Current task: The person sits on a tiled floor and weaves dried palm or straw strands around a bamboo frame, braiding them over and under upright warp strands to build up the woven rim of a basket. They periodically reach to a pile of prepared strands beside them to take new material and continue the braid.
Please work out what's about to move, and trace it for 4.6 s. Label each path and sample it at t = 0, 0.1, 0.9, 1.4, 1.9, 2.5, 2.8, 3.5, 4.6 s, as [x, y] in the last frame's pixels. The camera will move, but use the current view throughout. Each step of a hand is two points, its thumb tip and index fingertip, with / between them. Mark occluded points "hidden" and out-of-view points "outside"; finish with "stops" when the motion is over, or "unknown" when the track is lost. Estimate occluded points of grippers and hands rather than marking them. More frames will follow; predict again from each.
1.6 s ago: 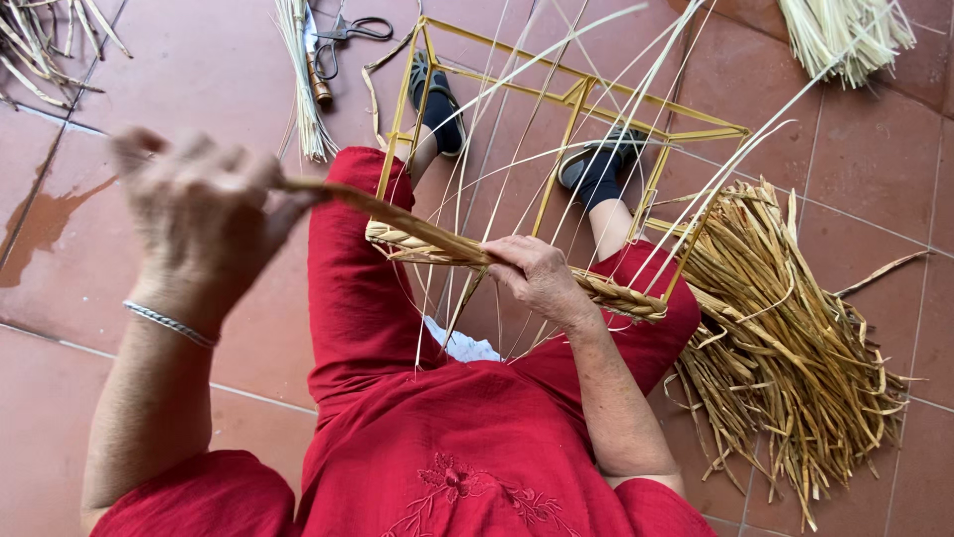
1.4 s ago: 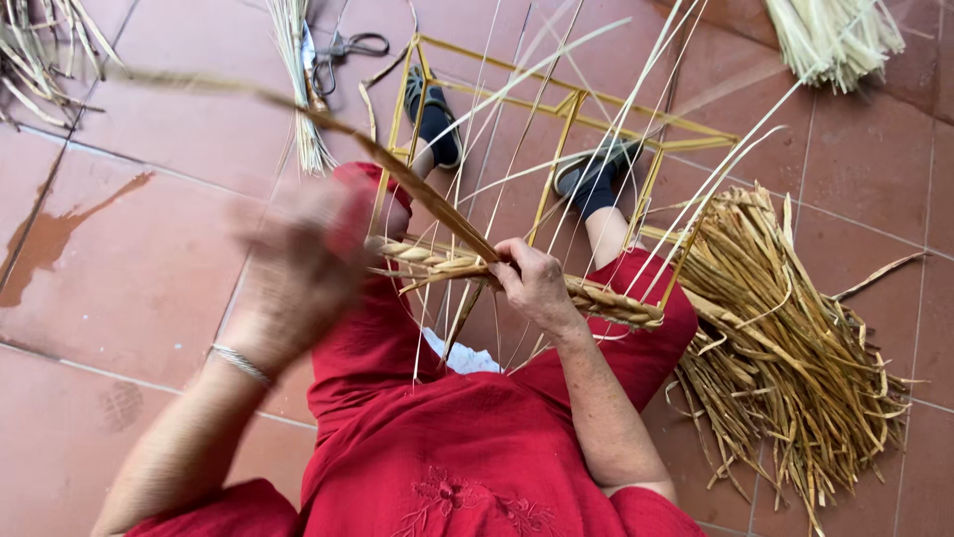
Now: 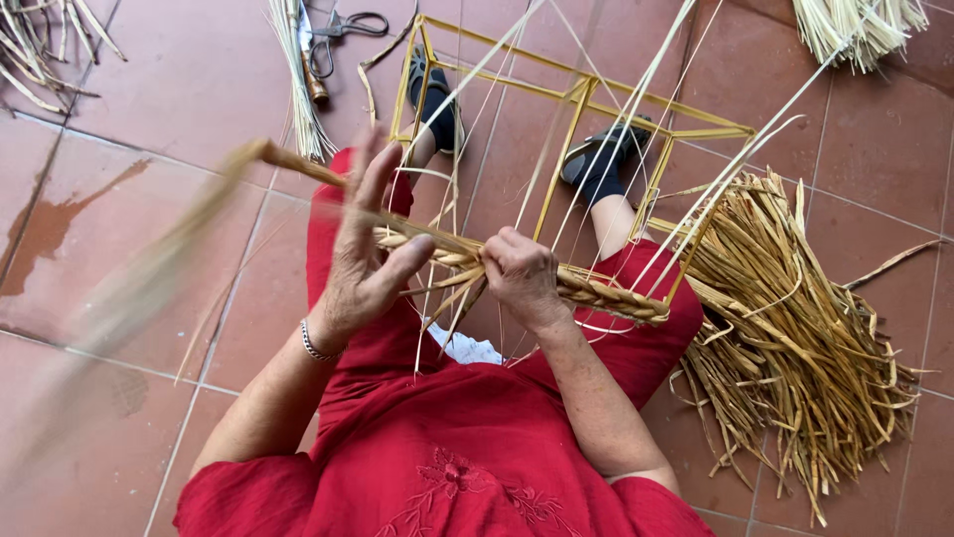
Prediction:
yellow basket frame with braided rim and white warp strands: [549, 182] [552, 184] [554, 180] [555, 177] [555, 176] [557, 182] [558, 182] [554, 179] [497, 185]
long dried straw strand: [298, 164] [252, 132] [306, 263] [261, 264] [358, 276] [303, 264] [301, 314] [374, 321] [362, 332]
left hand: [419, 237]/[391, 155] [428, 233]/[385, 142] [460, 279]/[443, 242] [464, 277]/[457, 262] [371, 222]/[371, 197] [475, 225]/[465, 214] [452, 249]/[464, 253] [426, 250]/[414, 240] [371, 256]/[357, 252]
right hand: [486, 248]/[487, 252] [488, 251]/[486, 250] [493, 234]/[508, 209] [499, 264]/[482, 240] [478, 253]/[477, 243] [496, 245]/[485, 233] [482, 244]/[479, 230] [622, 258]/[623, 246] [645, 238]/[635, 239]

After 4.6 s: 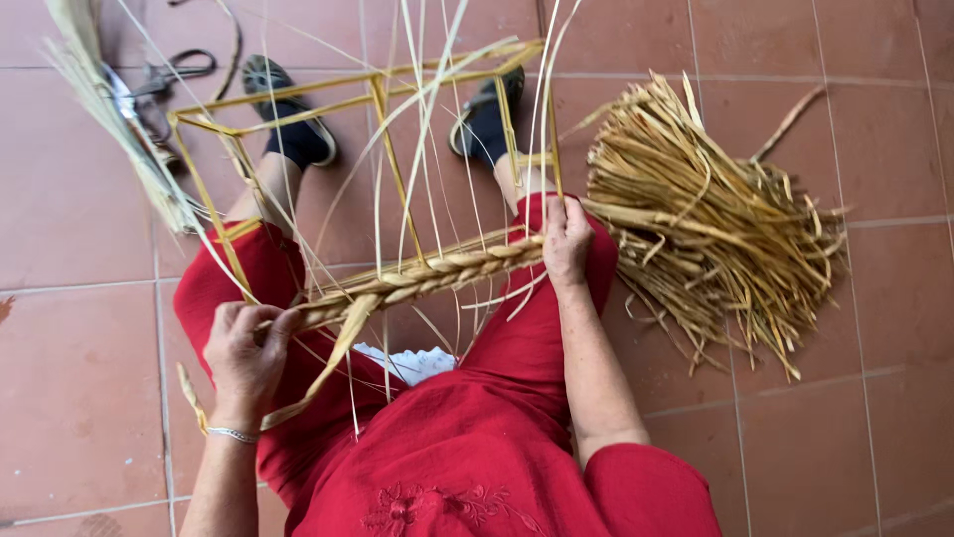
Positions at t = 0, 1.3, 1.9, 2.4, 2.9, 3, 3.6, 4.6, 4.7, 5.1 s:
yellow basket frame with braided rim and white warp strands: [391, 194] [328, 201] [406, 186] [429, 172] [433, 173] [433, 174] [442, 174] [433, 170] [436, 167] [443, 165]
long dried straw strand: [306, 400] [299, 339] [251, 425] [274, 413] [274, 413] [274, 413] [220, 439] [180, 325] [220, 342] [263, 340]
long dried straw strand: hidden hidden hidden hidden [252, 345] [238, 352] [211, 344] [209, 356] [180, 367] [183, 395]
left hand: [292, 314]/[276, 315] [236, 298]/[220, 302] [313, 333]/[318, 306] outside [356, 294]/[349, 284] [361, 292]/[354, 282] [413, 297]/[403, 287] [362, 329]/[368, 292] [365, 299]/[364, 270] [342, 240]/[336, 240]
right hand: [554, 190]/[547, 193] [608, 181]/[611, 180] [359, 355]/[368, 344] [414, 252]/[408, 241] [405, 282]/[405, 271] [408, 285]/[407, 275] [407, 270]/[412, 263] [390, 274]/[385, 270] [395, 272]/[388, 270] [395, 265]/[388, 258]

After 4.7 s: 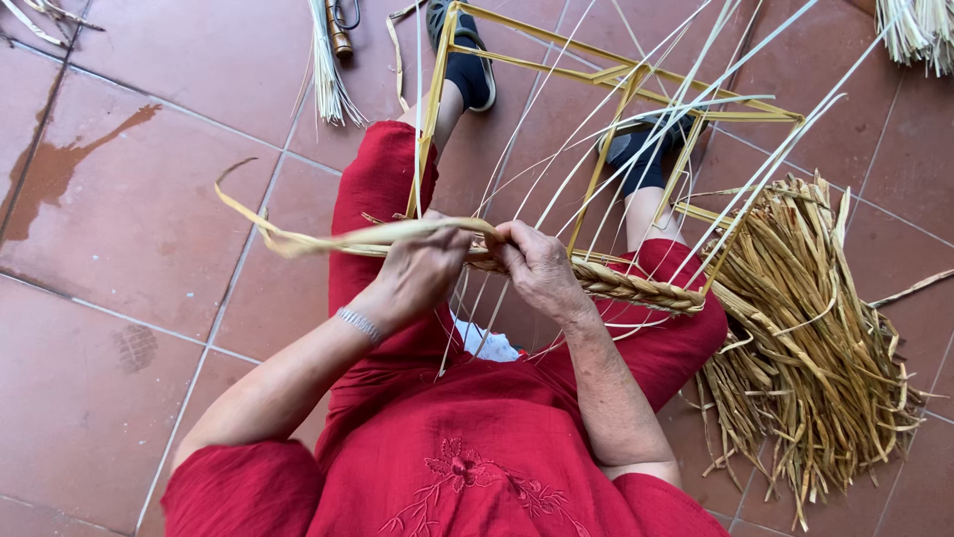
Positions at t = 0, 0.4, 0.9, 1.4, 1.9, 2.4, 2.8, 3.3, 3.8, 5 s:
long dried straw strand: [358, 236] [393, 252] [335, 272] [324, 232] [301, 317] [298, 294] [335, 277] [332, 277] [430, 260] [372, 297]
long dried straw strand: [283, 234] [274, 260] [271, 344] [367, 349] [276, 358] [301, 244] [394, 129] [425, 113] [361, 177] [343, 209]
left hand: [461, 255]/[474, 229] [472, 193]/[465, 189] [449, 254]/[460, 222] [411, 249]/[412, 236] [422, 278]/[414, 239] [415, 254]/[424, 244] [453, 245]/[463, 227] [453, 199]/[440, 202] [411, 289]/[395, 281] [466, 264]/[471, 235]
right hand: [498, 243]/[492, 238] [501, 237]/[498, 227] [476, 248]/[475, 239] [481, 238]/[485, 243] [486, 235]/[543, 189] [473, 271]/[466, 236] [474, 248]/[470, 235] [488, 242]/[479, 231] [464, 233]/[463, 224] [463, 253]/[468, 249]

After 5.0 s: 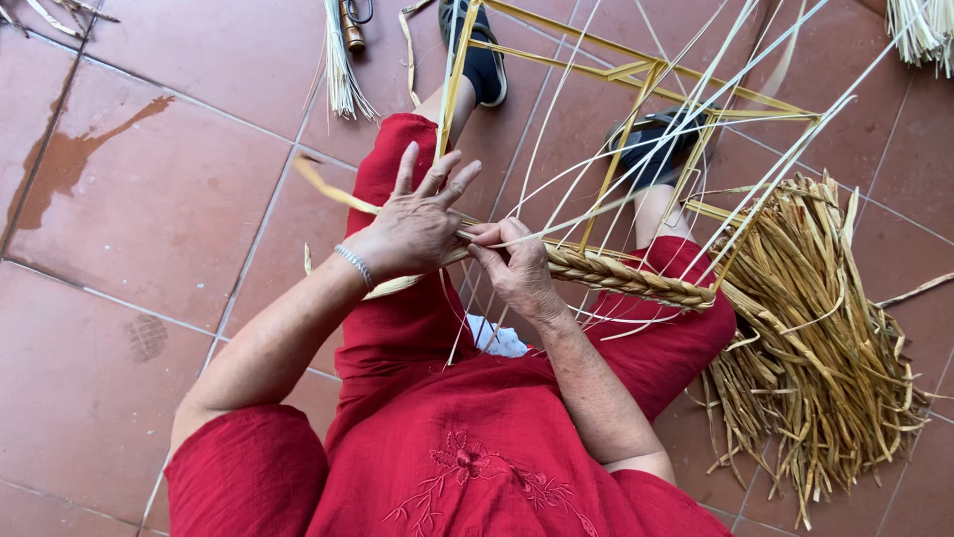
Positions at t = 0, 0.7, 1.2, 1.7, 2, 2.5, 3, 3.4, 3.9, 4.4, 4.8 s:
long dried straw strand: [388, 286] [305, 282] [442, 248] [275, 200] [426, 110] [411, 126] [386, 78] [315, 209] [294, 272] [300, 275] [333, 194]
long dried straw strand: [355, 201] [243, 326] [301, 289] [289, 243] [315, 264] [416, 271] [381, 292] [375, 296] [349, 198] [350, 195] [344, 97]
left hand: [476, 258]/[481, 229] [444, 252]/[423, 254] [419, 262]/[409, 235] [387, 221]/[399, 202] [450, 221]/[427, 214] [421, 230]/[428, 236] [460, 206]/[444, 172] [428, 224]/[407, 223] [401, 260]/[396, 252] [409, 231]/[412, 227] [436, 214]/[445, 194]
right hand: [473, 247]/[478, 243] [470, 228]/[479, 226] [468, 214]/[512, 170] [451, 245]/[454, 228] [470, 224]/[466, 217] [464, 219]/[464, 210] [456, 219]/[459, 210] [463, 215]/[472, 222] [460, 212]/[450, 199] [444, 241]/[438, 217] [452, 206]/[453, 195]

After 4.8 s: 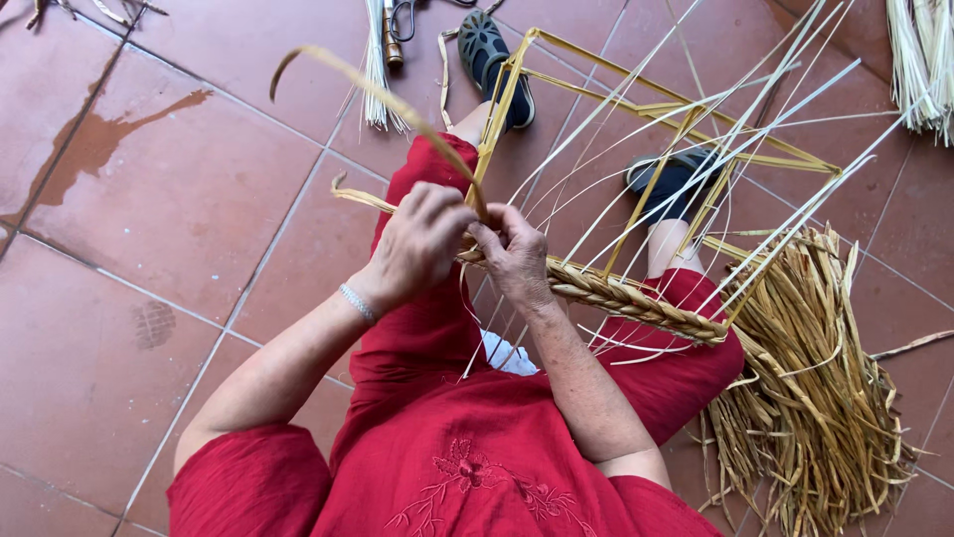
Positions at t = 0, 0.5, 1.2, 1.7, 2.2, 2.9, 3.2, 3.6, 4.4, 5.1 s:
yellow basket frame with braided rim and white warp strands: [634, 194] [634, 193] [634, 193] [629, 193] [628, 196] [609, 199] [611, 201] [598, 201] [602, 198] [593, 193]
long dried straw strand: [373, 201] [410, 297] [411, 270] stops
long dried straw strand: [402, 112] [493, 109] [334, 203] [381, 194] stops
left hand: [461, 229]/[474, 211] [466, 200]/[480, 184] [257, 153]/[311, 162] [423, 171]/[423, 169] [532, 61]/[540, 72] [585, 89]/[581, 63] [601, 84]/[599, 79] [609, 89]/[634, 59] [564, 203]/[570, 175] [553, 175]/[546, 147]
right hand: [474, 223]/[476, 212] [465, 230]/[463, 217] [490, 220]/[486, 207] [495, 119]/[494, 113] [496, 96]/[492, 100] [565, 207]/[577, 191] [639, 250]/[636, 249] [591, 244]/[594, 230] [653, 108]/[651, 118] [742, 138]/[744, 127]

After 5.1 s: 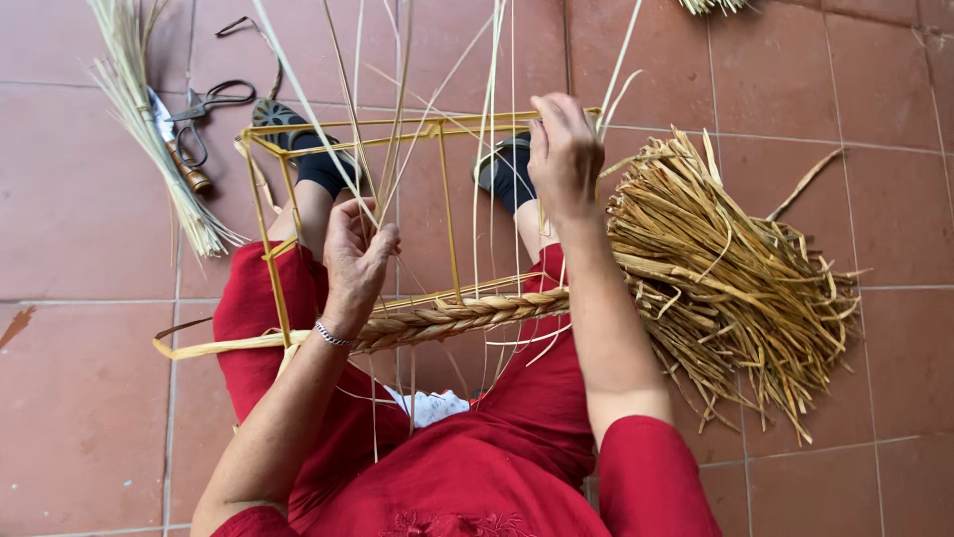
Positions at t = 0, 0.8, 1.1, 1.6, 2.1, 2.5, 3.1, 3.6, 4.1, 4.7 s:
yellow basket frame with braided rim and white warp strands: [432, 224] [422, 223] [422, 223] [446, 217] [451, 211] [444, 207] [437, 210] [445, 207] [452, 202] [449, 199]
long dried straw strand: [291, 355] [291, 355] [291, 355] [291, 355] [291, 355] [291, 355] [241, 371] [274, 281] [213, 278] [207, 317]
long dried straw strand: [216, 348] [216, 348] [216, 348] [242, 346] [245, 324] [194, 344] [239, 257] [284, 251] [347, 298] [376, 380]
left hand: [394, 222]/[375, 200] [343, 268]/[308, 218] [336, 277]/[311, 234] [234, 350]/[225, 337] [268, 313]/[291, 327] [249, 318]/[242, 314] [356, 340]/[333, 326] [338, 297]/[323, 293] [343, 281]/[371, 275] [336, 301]/[322, 289]
right hand: [532, 110]/[528, 100] [616, 150]/[609, 156] [577, 146]/[575, 156] [613, 202]/[619, 184] [424, 300]/[415, 294] [319, 327]/[307, 290] [335, 302]/[328, 295] [341, 301]/[328, 290] [380, 277]/[355, 268] [426, 407]/[428, 387]

